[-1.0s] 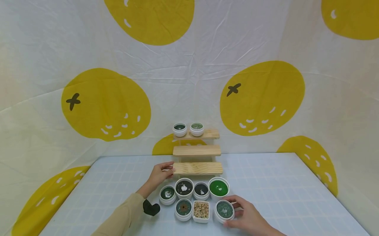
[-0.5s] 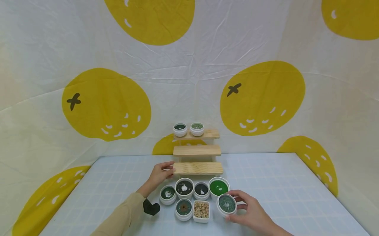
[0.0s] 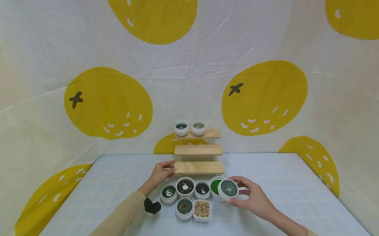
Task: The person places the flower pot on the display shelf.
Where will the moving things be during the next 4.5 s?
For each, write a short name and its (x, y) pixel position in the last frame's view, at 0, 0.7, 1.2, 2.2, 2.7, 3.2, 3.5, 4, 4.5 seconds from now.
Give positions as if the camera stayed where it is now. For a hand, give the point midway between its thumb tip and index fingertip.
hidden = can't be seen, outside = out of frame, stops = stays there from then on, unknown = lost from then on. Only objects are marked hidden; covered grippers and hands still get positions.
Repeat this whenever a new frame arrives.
small round white pot with gray-green filling: (229, 190) (229, 168) (226, 156) (221, 137) (220, 132) (217, 130) (216, 130) stops
right hand: (228, 191) (228, 168) (226, 157) (221, 137) (220, 132) (217, 130) (216, 130) stops

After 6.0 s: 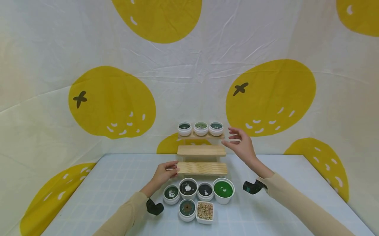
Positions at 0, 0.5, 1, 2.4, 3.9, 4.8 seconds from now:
right hand: (225, 135) (228, 147) (231, 159) (235, 188) (224, 190) (224, 188)

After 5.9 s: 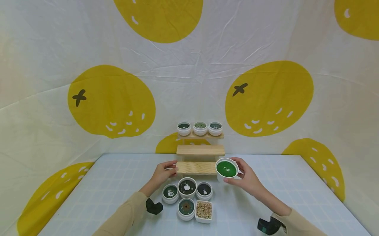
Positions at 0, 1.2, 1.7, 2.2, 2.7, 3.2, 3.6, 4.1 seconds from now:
large round white pot with bright green filling: (227, 170) (208, 154) (201, 149) (194, 146) (189, 145) (186, 145) stops
right hand: (226, 170) (208, 151) (201, 147) (194, 144) (189, 143) (186, 142) stops

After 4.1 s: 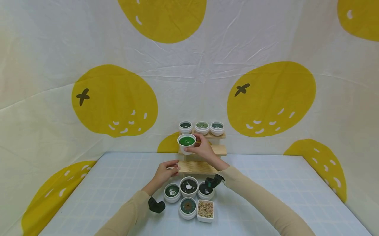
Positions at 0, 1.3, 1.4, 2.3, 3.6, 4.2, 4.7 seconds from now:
right hand: (188, 142) (194, 145) (195, 146) (203, 163) (213, 194) (213, 204) (210, 210)

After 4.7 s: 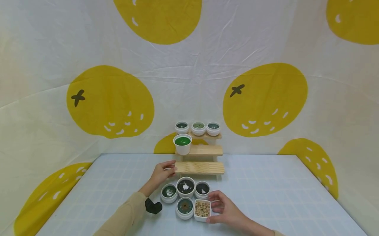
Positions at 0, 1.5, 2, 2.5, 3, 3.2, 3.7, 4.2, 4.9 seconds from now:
square white pot with pebbles: (203, 210) (202, 210) (205, 209) (210, 198) (211, 186) (210, 182) (208, 173) (206, 164) (204, 155)
right hand: (207, 209) (203, 213) (205, 212) (211, 201) (211, 188) (211, 184) (208, 174) (207, 164) (206, 154)

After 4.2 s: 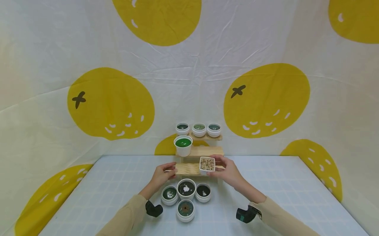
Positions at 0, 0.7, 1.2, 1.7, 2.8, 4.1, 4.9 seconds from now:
square white pot with pebbles: (207, 166) (205, 156) (203, 151) (202, 148) stops
right hand: (208, 166) (207, 155) (205, 151) (203, 147) (203, 145) (204, 146) (207, 162)

